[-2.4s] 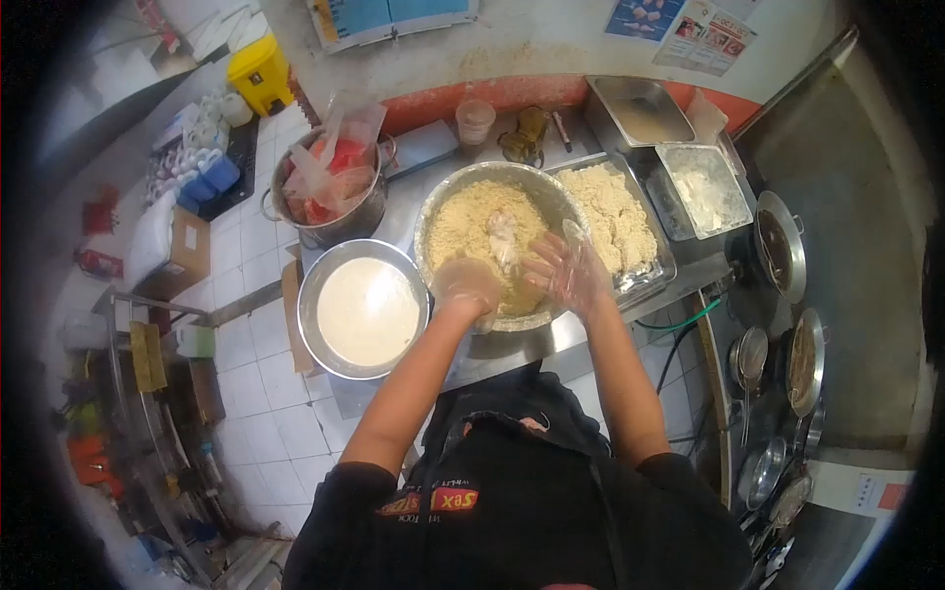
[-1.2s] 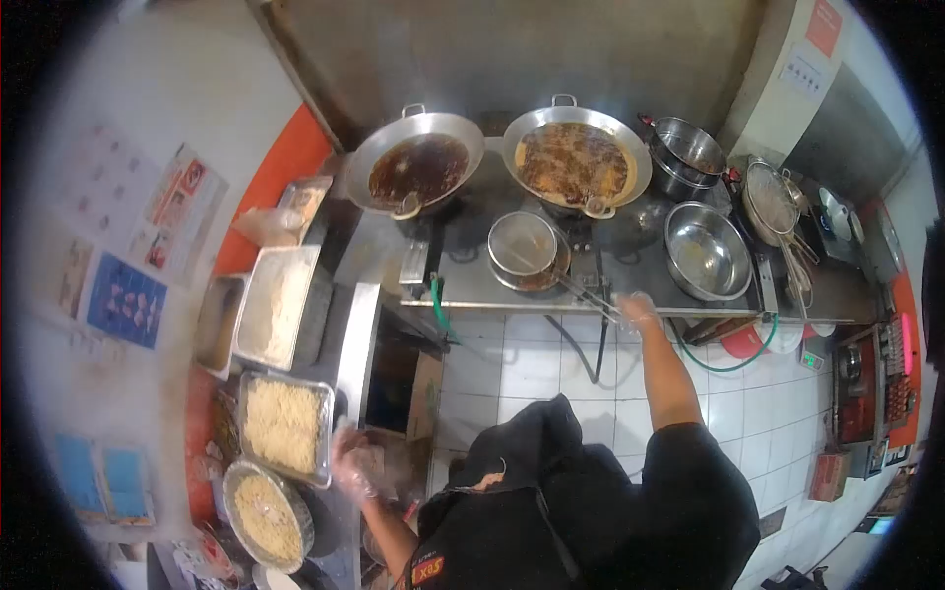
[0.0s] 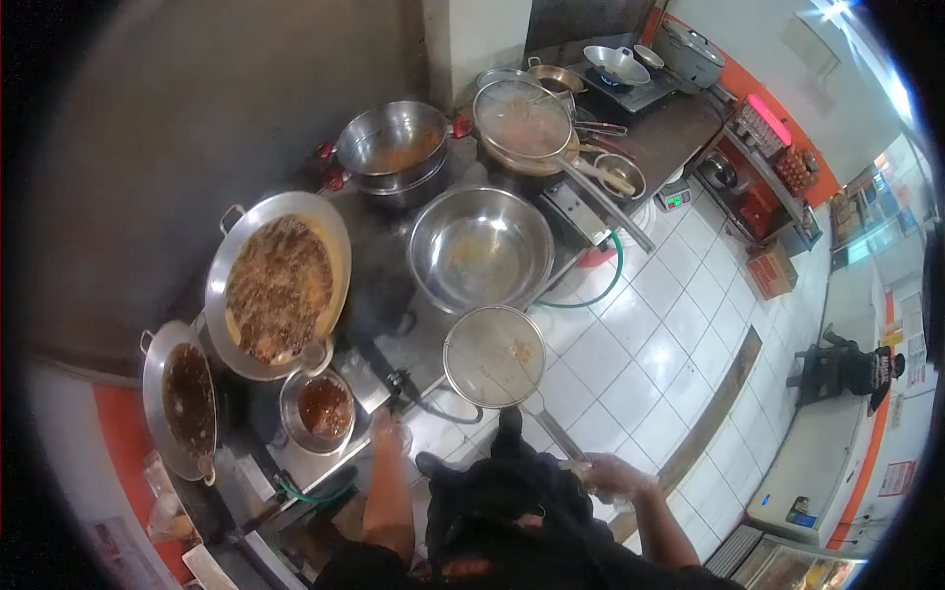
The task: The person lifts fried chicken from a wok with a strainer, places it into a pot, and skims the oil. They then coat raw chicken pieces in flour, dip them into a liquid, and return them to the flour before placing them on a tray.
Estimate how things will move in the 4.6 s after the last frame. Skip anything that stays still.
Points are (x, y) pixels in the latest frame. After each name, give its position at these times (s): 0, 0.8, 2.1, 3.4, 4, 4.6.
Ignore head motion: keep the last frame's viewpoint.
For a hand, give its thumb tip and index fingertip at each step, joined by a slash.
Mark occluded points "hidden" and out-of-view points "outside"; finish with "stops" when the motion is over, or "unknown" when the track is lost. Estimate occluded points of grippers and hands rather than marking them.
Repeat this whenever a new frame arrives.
long-handled mesh strainer: (495, 357) (498, 332) (502, 320) (289, 239) (266, 336) (245, 319)
batch of fried chicken pieces: hidden hidden hidden hidden (265, 338) (229, 320)
left hand: (380, 411)/(388, 410) (377, 415)/(378, 423) (397, 403)/(396, 412) (373, 509)/(372, 502) (358, 545)/(359, 544) (387, 540)/(386, 536)
right hand: (579, 483)/(571, 467) (599, 420)/(586, 426) (597, 426)/(587, 426) (350, 305)/(352, 303) (322, 328)/(323, 331) (300, 320)/(301, 325)

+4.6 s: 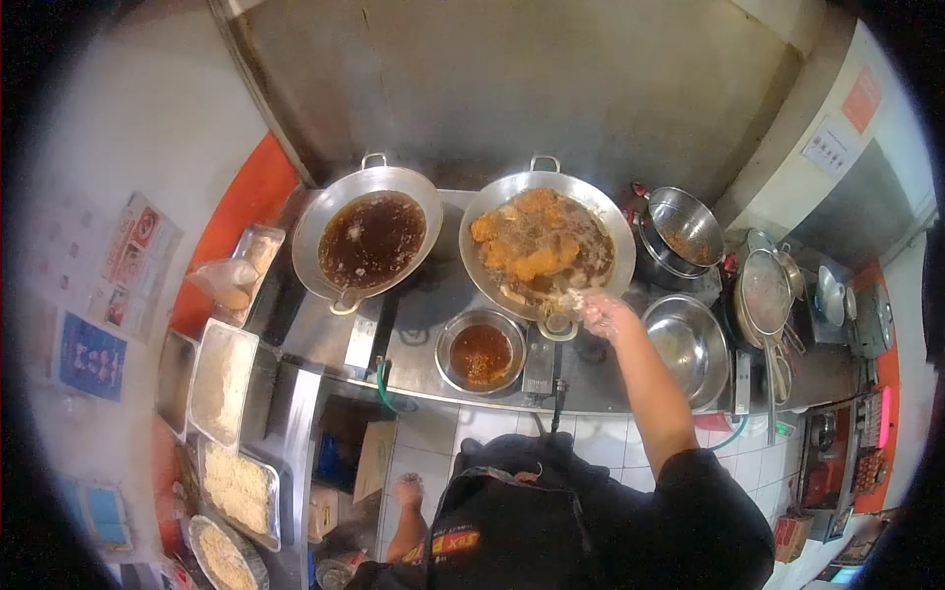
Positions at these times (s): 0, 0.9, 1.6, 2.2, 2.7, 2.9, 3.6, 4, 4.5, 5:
long-handled mesh strainer: (543, 254) (561, 258) (547, 249) (567, 228) (560, 268) (569, 244) (571, 270) (569, 269) (575, 266) (592, 257)
batch of fried chicken pieces: (529, 240) (544, 244) (541, 235) (555, 208) (552, 253) (559, 224) (563, 256) (565, 257) (569, 254) (578, 242)
right hand: (586, 297)/(585, 301) (594, 318)/(590, 319) (577, 315)/(572, 314) (612, 316)/(607, 311) (593, 334)/(587, 330) (602, 323)/(596, 322) (588, 341)/(587, 344) (590, 347)/(589, 342) (594, 345)/(591, 342) (611, 340)/(606, 335)

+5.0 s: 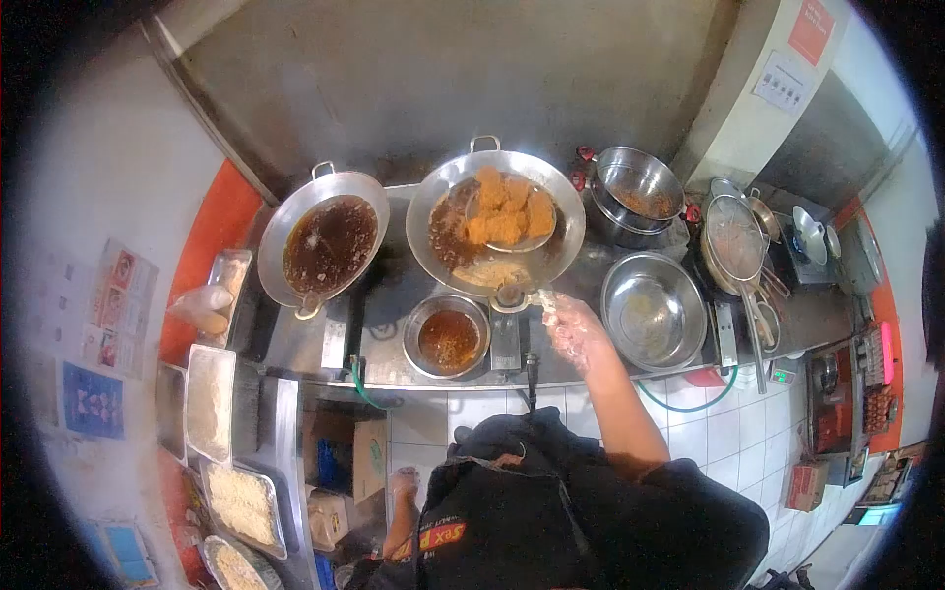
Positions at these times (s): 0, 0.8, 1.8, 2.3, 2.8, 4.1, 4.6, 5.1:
long-handled mesh strainer: (517, 221) (554, 210) (666, 185) (654, 185) (644, 149) (498, 221) (472, 234) (472, 221)
batch of fried chicken pieces: (508, 211) (545, 198) (637, 187) stops
batch of fried chicken pieces: hidden hidden (502, 227) (502, 227) (502, 227) (483, 213) (467, 227) (466, 215)
left hand: (415, 474)/(414, 472) (418, 467)/(416, 462) (431, 475)/(427, 475) (435, 472)/(430, 470) (437, 486)/(439, 484) (423, 491)/(423, 490) stops
right hand: (550, 302)/(545, 298) (588, 287)/(583, 282) (683, 230)/(688, 230) (687, 249)/(685, 255) (655, 229)/(653, 235) (553, 264)/(551, 264) (544, 268)/(536, 269) (536, 258)/(533, 259)

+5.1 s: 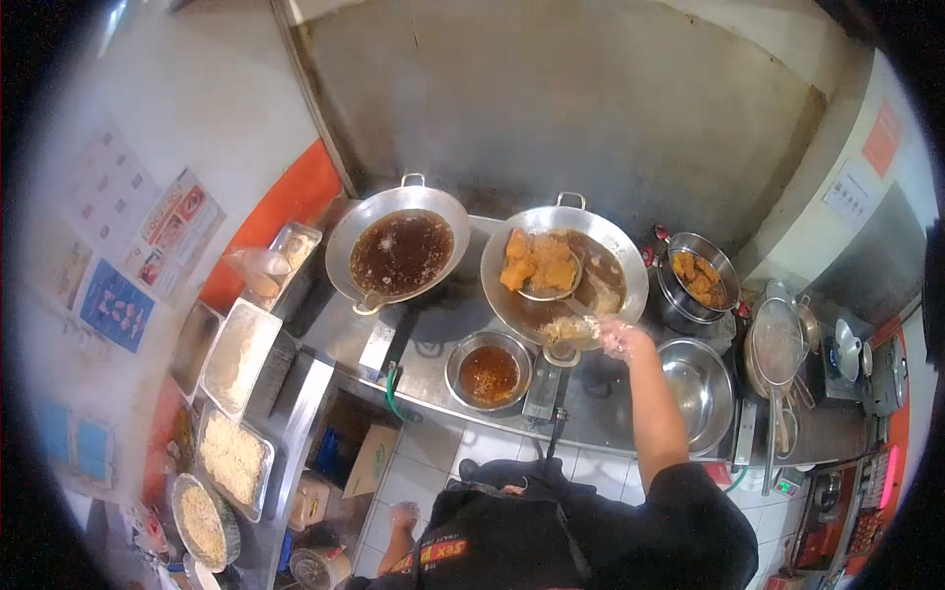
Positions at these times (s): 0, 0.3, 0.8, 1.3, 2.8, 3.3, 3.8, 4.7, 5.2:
long-handled mesh strainer: (548, 271) (549, 266) (544, 259) (543, 263) (558, 271) (555, 260) (560, 268) (594, 289) (615, 277)
batch of fried chicken pieces: (537, 263) (537, 257) (532, 249) (530, 253) (546, 260) (546, 250) (549, 257) (580, 278) (599, 264)
right hand: (597, 322)/(594, 322) (597, 323)/(591, 320) (588, 317)/(581, 313) (587, 323)/(578, 317) (591, 313)/(589, 312) (582, 321)/(579, 319) (596, 337)/(589, 330) (617, 367)/(614, 361) (638, 354)/(634, 348)

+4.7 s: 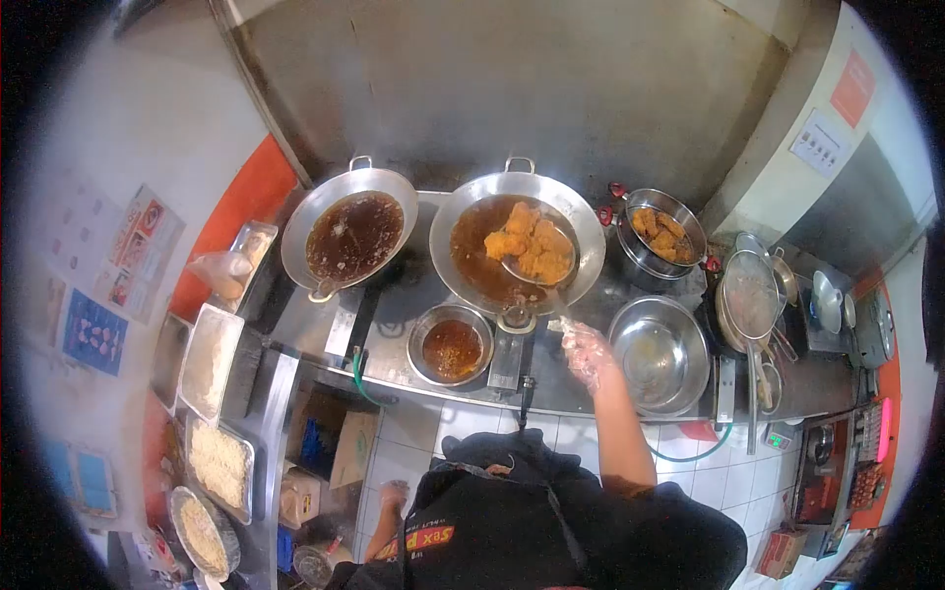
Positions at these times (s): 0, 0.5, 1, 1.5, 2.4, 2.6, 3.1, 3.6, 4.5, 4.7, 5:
long-handled mesh strainer: (537, 251) (559, 236) (691, 220) (692, 228) (694, 208) (689, 226) (661, 174) (567, 208) (500, 219) (508, 219) (517, 226)
batch of fried chicken pieces: (530, 242) (549, 226) (680, 215) (670, 226) (660, 232) stops
right hand: (570, 330)/(566, 324) (592, 316)/(586, 310) (686, 265)/(685, 264) (699, 276)/(700, 283) (704, 289)/(703, 293) (697, 295)/(696, 301) (674, 275)/(672, 273) (612, 284)/(610, 288) (545, 269)/(549, 269) (555, 280)/(557, 279) (558, 297)/(558, 296)

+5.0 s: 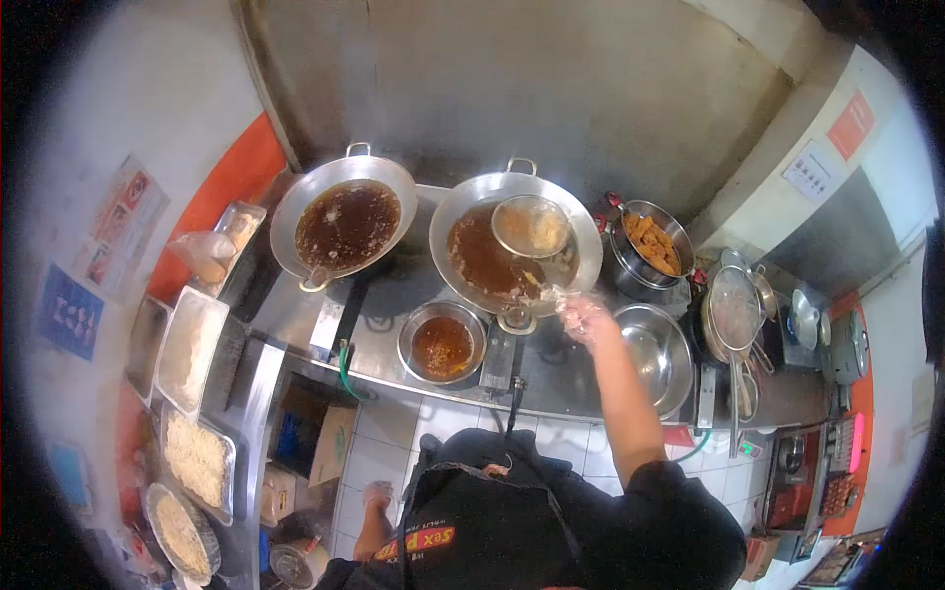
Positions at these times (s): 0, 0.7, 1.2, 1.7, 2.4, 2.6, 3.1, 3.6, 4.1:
long-handled mesh strainer: (530, 227) (537, 240) (539, 238) (550, 239) (685, 238) (691, 241) (594, 212) (518, 255) (507, 221)
left hand: (390, 488)/(390, 487) (388, 485)/(387, 481) (388, 474)/(388, 472) (393, 471)/(392, 469) (407, 487)/(403, 489) (408, 485)/(404, 487) (414, 481)/(412, 480) (403, 496)/(403, 495) (391, 473)/(393, 470)
right hand: (565, 300)/(566, 299) (565, 309)/(565, 310) (573, 310)/(571, 305) (582, 316)/(580, 315) (683, 312)/(679, 321) (682, 315)/(679, 321) (613, 291)/(612, 295) (574, 299)/(575, 302) (543, 269)/(543, 268)

